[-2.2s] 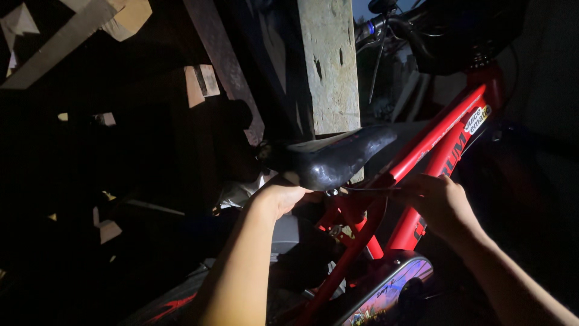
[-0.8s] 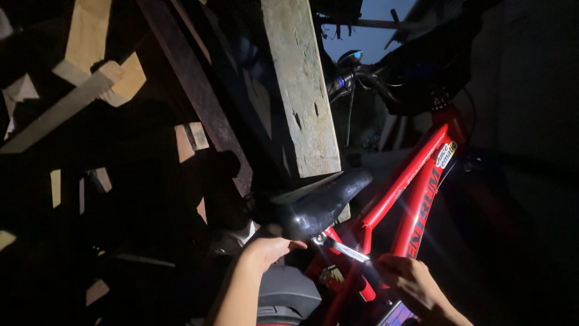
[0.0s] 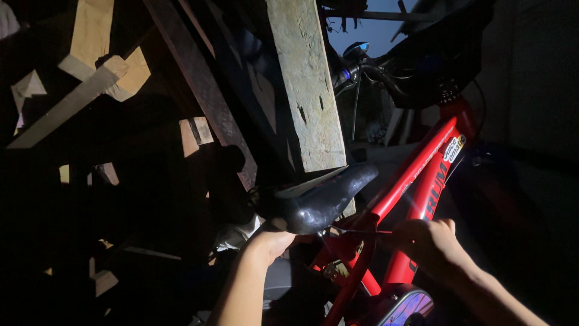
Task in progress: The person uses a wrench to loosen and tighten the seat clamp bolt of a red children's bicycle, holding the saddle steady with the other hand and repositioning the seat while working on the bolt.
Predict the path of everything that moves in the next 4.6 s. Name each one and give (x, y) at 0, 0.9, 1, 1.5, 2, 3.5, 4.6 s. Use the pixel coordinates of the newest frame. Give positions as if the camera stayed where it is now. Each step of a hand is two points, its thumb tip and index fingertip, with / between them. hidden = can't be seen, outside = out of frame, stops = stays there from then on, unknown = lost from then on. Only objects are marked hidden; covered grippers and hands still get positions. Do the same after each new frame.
metal ring wrench: (364, 233) (358, 233) (358, 236) (350, 261) (354, 259) (354, 248) (348, 259)
left hand: (306, 226)/(309, 228) (303, 222)/(310, 222) (299, 229)/(305, 226) (304, 230)/(311, 236) (307, 240)/(308, 235) (301, 220)/(309, 230) (308, 237)/(310, 232)
right hand: (398, 245)/(384, 241) (385, 235)/(389, 232) (383, 243)/(394, 249) (368, 278)/(374, 287) (384, 273)/(372, 263) (378, 260)/(383, 268) (367, 284)/(373, 284)

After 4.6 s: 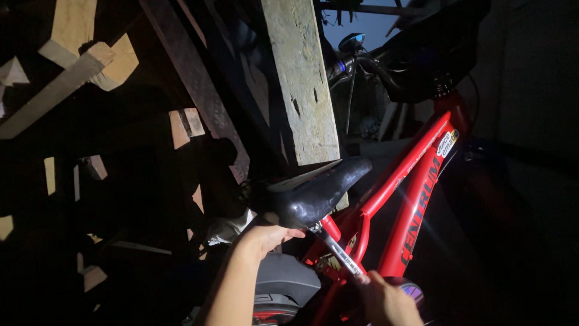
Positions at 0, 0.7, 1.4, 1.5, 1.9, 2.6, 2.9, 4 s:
metal ring wrench: (342, 255) (350, 271) (361, 219) (362, 217) (361, 216) (357, 214) (351, 214) (345, 237)
left hand: (302, 233)/(304, 229) (297, 226)/(301, 224) (303, 237)/(301, 233) (278, 215)/(297, 227) (300, 242)/(296, 236) (297, 233)/(302, 230) (297, 235)/(301, 231) (289, 218)/(294, 226)
right hand: (361, 280)/(367, 280) (380, 286)/(378, 277) (407, 214)/(395, 205) (402, 211)/(382, 208) (389, 211)/(394, 207) (382, 212)/(374, 211) (375, 211)/(370, 206) (378, 242)/(372, 235)

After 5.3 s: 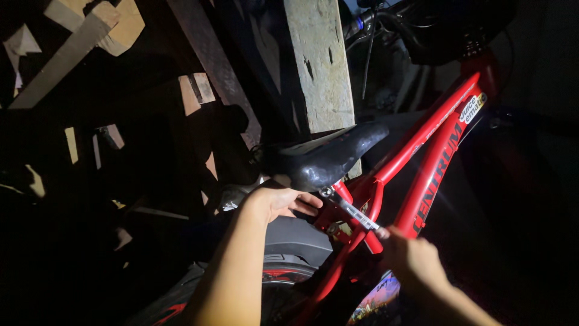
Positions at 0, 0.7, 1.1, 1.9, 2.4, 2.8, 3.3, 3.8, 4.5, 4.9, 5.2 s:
metal ring wrench: (358, 216) (369, 227) (372, 214) (368, 181) (369, 185) (365, 203) (363, 207) (364, 215) (366, 222) (379, 195) (377, 191)
left hand: (311, 184)/(321, 205) (314, 204)/(324, 214) (311, 191)/(319, 214) (314, 182)/(318, 195) (313, 182)/(317, 192) (309, 187)/(315, 195) (309, 185)/(317, 198) (311, 185)/(318, 205) (312, 185)/(317, 207) (311, 180)/(319, 199) (311, 183)/(317, 196)
right hand: (382, 237)/(389, 242) (395, 235)/(394, 230) (422, 225)/(405, 214) (418, 174)/(390, 172) (415, 184)/(395, 178) (398, 205)/(402, 206) (393, 215)/(398, 219) (393, 230)/(393, 227) (389, 227)/(402, 234) (428, 202)/(415, 190) (411, 196)/(424, 189)

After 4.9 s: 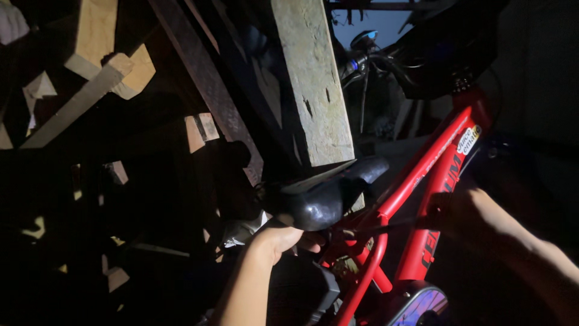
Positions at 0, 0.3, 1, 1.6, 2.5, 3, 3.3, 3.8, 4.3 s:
metal ring wrench: (380, 227) (377, 224) (367, 227) (366, 227) (363, 246) (361, 253) (361, 252) (370, 253) (422, 227)
left hand: (312, 215)/(320, 233) (311, 217)/(318, 230) (312, 216)/(321, 244) (310, 223)/(319, 249) (308, 221)/(315, 249) (307, 217)/(315, 249) (311, 217)/(315, 248) (308, 220)/(315, 252) (306, 228)/(310, 234)
right hand: (429, 233)/(416, 221) (411, 229)/(424, 221) (402, 225)/(412, 228) (398, 224)/(412, 232) (392, 249)/(405, 274) (387, 265)/(399, 294) (388, 266)/(406, 297) (397, 261)/(406, 278) (431, 249)/(417, 256)

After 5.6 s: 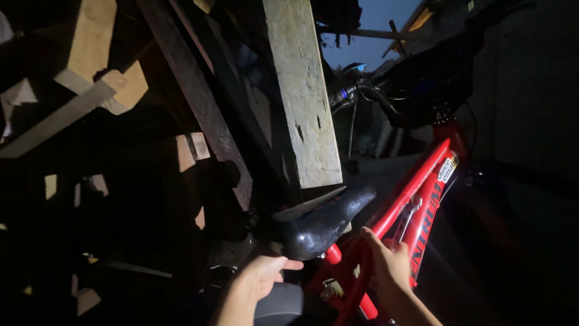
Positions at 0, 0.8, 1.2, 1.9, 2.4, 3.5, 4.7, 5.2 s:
metal ring wrench: (406, 226) (369, 216) (375, 218) (361, 238) (362, 237) (370, 224) (359, 236) (356, 232)
black bicycle saddle: (313, 225) (299, 223) (304, 223) (293, 241) (279, 245) (300, 224) (310, 211) (312, 209)
left hand: (290, 251)/(292, 245) (252, 193)/(244, 206) (264, 202)/(257, 204) (308, 200)/(284, 223) (335, 221)/(332, 205) (265, 190)/(261, 195) (263, 192)/(266, 202) (269, 194)/(268, 207)
right hand: (368, 233)/(368, 252) (347, 238)/(361, 236) (355, 236)/(366, 239) (339, 255)/(353, 244) (338, 258)/(348, 258) (352, 246)/(355, 246) (379, 234)/(378, 225) (375, 223)/(367, 218)

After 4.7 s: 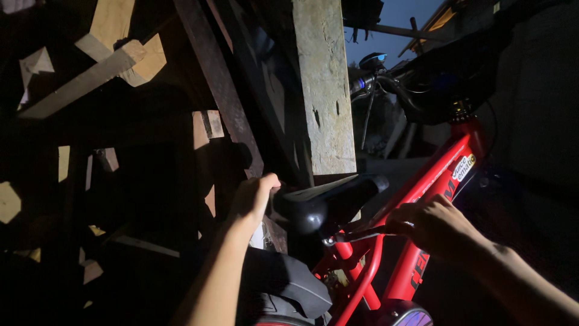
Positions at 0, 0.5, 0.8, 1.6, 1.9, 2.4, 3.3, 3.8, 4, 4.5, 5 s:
metal ring wrench: (369, 233) (366, 228) (371, 229) (359, 223) (358, 234) (360, 238) (363, 241) (367, 248) (367, 235) (359, 229) (358, 227)
left hand: (274, 180)/(276, 190) (281, 182)/(279, 196) (284, 181)/(281, 193) stops
right hand: (391, 232)/(389, 224) (387, 221)/(379, 215) (388, 226)/(386, 219) (380, 215)/(376, 209) (377, 232)/(372, 222) (385, 244)/(379, 238) (383, 248)/(383, 236) (391, 253)/(391, 241) (389, 244)/(389, 235) (378, 217)/(378, 212) (377, 219)/(385, 212)

